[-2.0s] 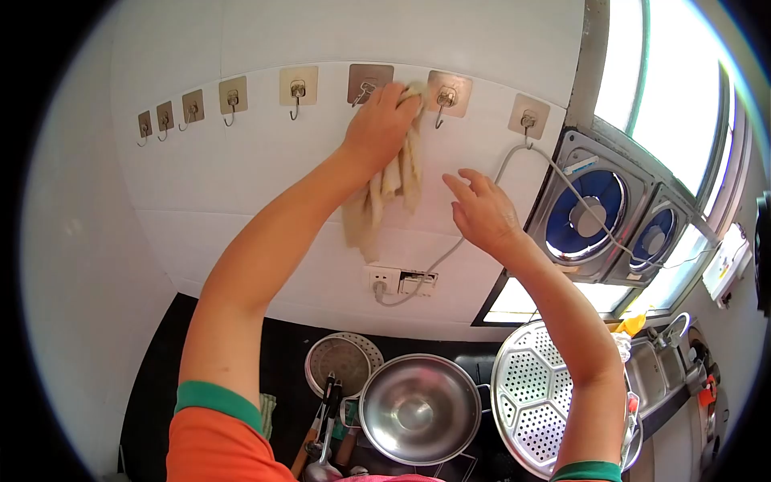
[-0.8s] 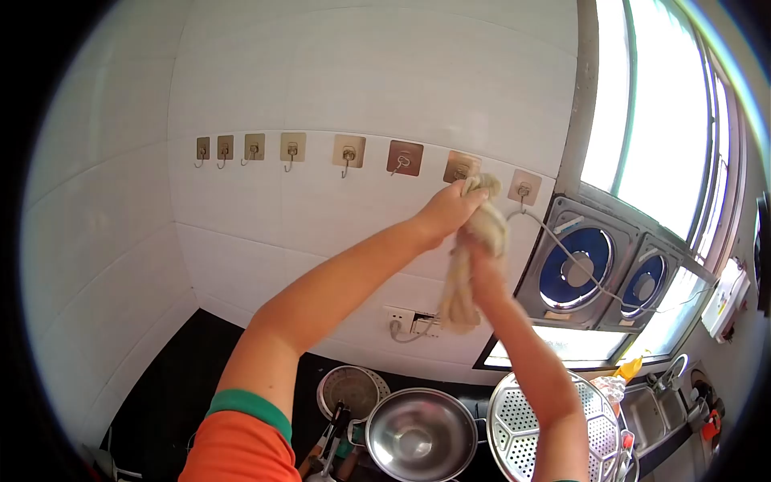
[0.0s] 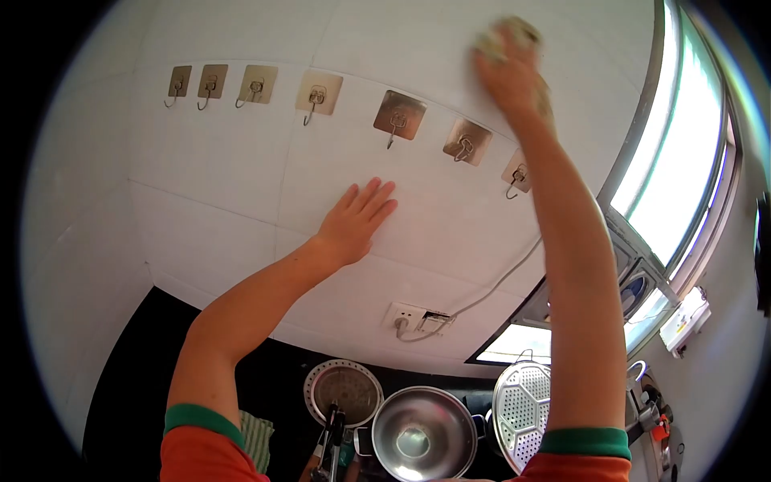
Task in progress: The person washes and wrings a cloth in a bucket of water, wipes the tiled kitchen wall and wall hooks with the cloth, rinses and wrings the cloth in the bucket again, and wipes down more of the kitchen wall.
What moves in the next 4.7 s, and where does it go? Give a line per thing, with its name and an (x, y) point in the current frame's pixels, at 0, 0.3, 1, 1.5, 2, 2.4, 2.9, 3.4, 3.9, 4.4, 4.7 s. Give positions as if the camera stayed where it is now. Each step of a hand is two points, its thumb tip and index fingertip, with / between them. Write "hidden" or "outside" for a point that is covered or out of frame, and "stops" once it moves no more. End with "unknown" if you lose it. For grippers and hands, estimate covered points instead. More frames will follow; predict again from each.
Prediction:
beige cleaning cloth: (512, 46) (464, 36) (476, 40) (580, 106) (459, 57) (382, 15) (547, 83) (532, 56) (557, 66) (547, 64) (571, 74)
left hand: (369, 238)/(391, 201) (347, 228)/(367, 194) (341, 241)/(362, 204) (412, 236)/(411, 222) (456, 26)/(422, 24) (404, 29)/(391, 6) (534, 101)/(542, 92) (526, 71)/(536, 60) (561, 82)/(560, 70) (551, 80)/(557, 74) (574, 88)/(582, 74)
right hand: (477, 52)/(502, 28) (456, 41)/(462, 12) (464, 32)/(456, 6) (578, 127)/(571, 93) (520, 137)/(524, 79) (574, 181)/(584, 153) (583, 184)/(595, 160) unknown

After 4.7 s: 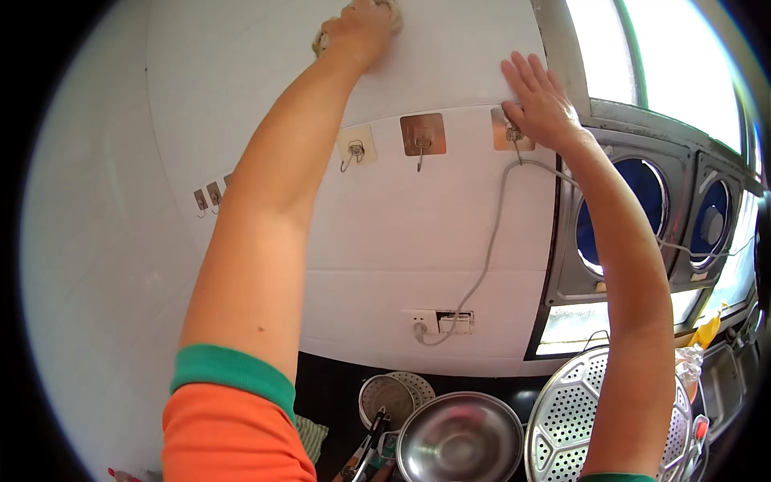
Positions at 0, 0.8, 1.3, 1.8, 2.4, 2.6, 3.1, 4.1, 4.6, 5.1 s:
beige cleaning cloth: (365, 20) (352, 66) (374, 65) (375, 82) (363, 82) (353, 72) (380, 67) (455, 44) (448, 26) (474, 38)
left hand: (380, 27)/(382, 6) (353, 71)/(363, 52) (373, 77)/(388, 63) (372, 100)/(393, 89) (366, 96)/(383, 89) (357, 85)/(376, 73) (388, 83)/(406, 72) (455, 61)/(474, 50) (459, 41)/(470, 30) (473, 40)/(487, 26)

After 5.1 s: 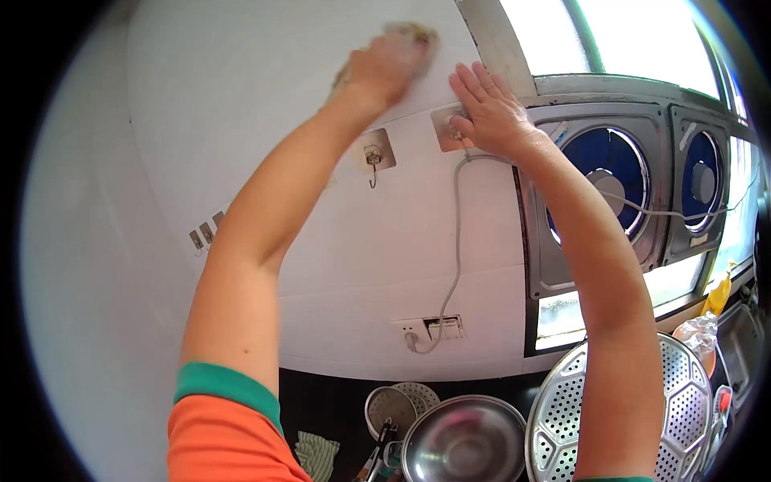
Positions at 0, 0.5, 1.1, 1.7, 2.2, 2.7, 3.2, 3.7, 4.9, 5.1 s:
beige cleaning cloth: (400, 48) (427, 42) (338, 31) (289, 52) (326, 28) (298, 30) (271, 49) (369, 48) (341, 30) (268, 69)
left hand: (399, 50)/(411, 33) (420, 54)/(437, 36) (380, 20)/(370, 8) (312, 35)/(306, 17) (337, 22)/(332, 6) (314, 39)/(306, 30) (282, 60)/(279, 53) (368, 65)/(376, 46) (343, 31)/(339, 25) (288, 73)/(265, 74)

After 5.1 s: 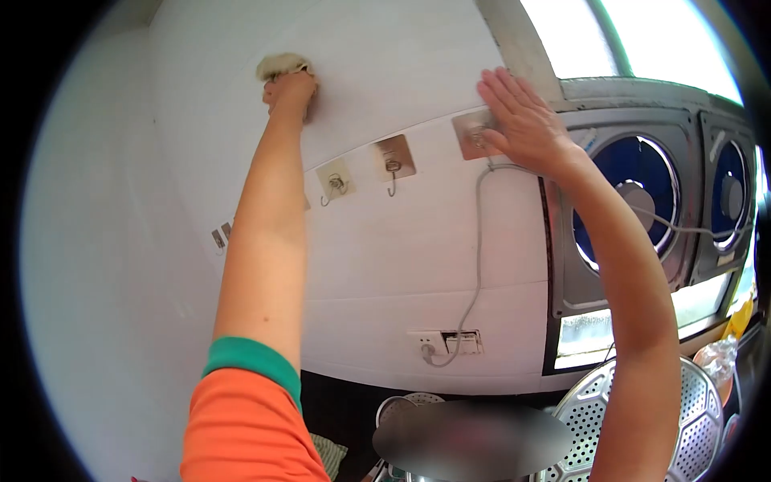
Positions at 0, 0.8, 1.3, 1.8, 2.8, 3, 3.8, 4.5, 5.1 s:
beige cleaning cloth: (286, 72) (440, 38) (446, 11) (507, 78) (512, 56) (508, 46) (487, 32) (500, 86) (412, 104)
left hand: (306, 77)/(283, 78) (440, 50)/(433, 27) outside (497, 90)/(510, 71) (525, 51)/(519, 33) (523, 40)/(513, 25) (491, 18)/(482, 10) (491, 88)/(505, 79) (408, 104)/(422, 95)
right hand: (491, 127)/(487, 81) (572, 123)/(584, 85) unknown

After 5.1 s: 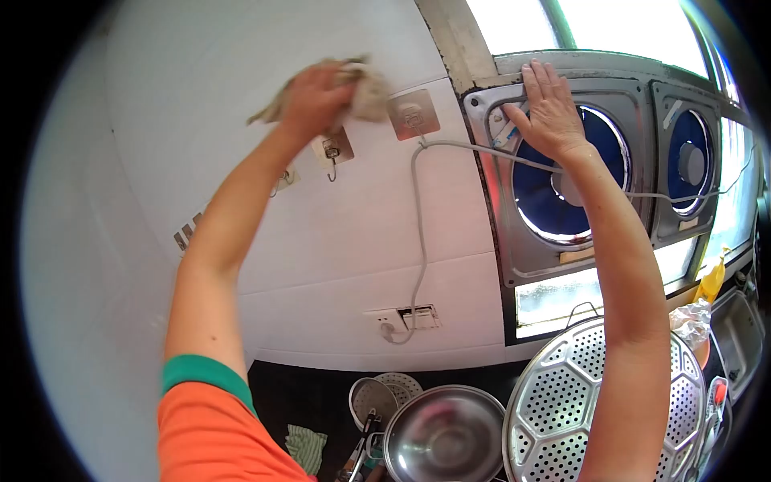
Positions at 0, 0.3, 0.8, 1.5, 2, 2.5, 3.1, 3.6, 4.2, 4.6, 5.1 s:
beige cleaning cloth: (347, 92) (409, 71) (252, 87) (327, 75) (375, 94) (359, 96) (359, 93) (372, 112) (384, 180) (340, 216) (325, 192)
left hand: (344, 92)/(356, 82) (405, 73)/(419, 65) (265, 89)/(260, 85) (323, 75)/(323, 62) (366, 116)/(363, 105) (367, 123)/(360, 117) (370, 124)/(361, 117) (380, 137)/(371, 126) (397, 204)/(382, 193) (347, 235)/(334, 221) (328, 205)/(318, 188)

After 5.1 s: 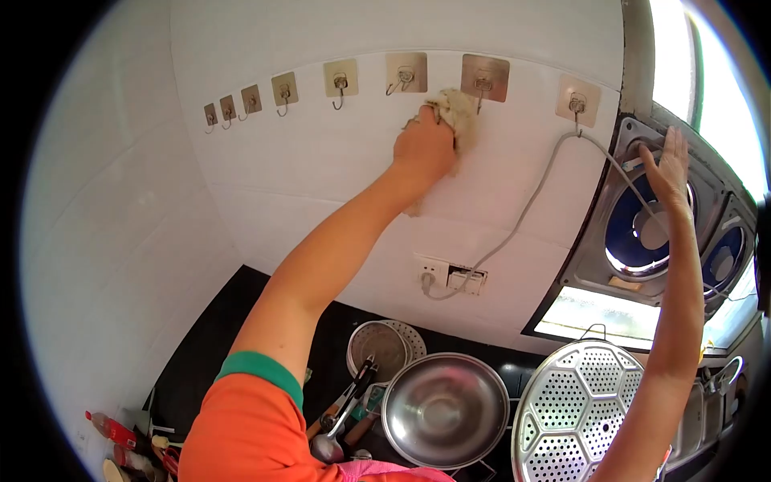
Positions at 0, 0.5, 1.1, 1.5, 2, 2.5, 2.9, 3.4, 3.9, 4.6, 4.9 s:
beige cleaning cloth: (451, 118) (442, 130) (395, 152) (371, 75) (366, 85) (328, 152) (306, 105) (453, 137) (494, 125) (545, 141) (535, 150)
left hand: (449, 133)/(442, 111) (431, 146)/(427, 135) (390, 177)/(384, 164) (368, 97)/(361, 87) (370, 109)/(357, 93) (331, 173)/(321, 163) (311, 119)/(306, 110) (444, 163)/(436, 148) (495, 152)/(483, 139) (526, 154)/(526, 144) (516, 164)/(512, 152)

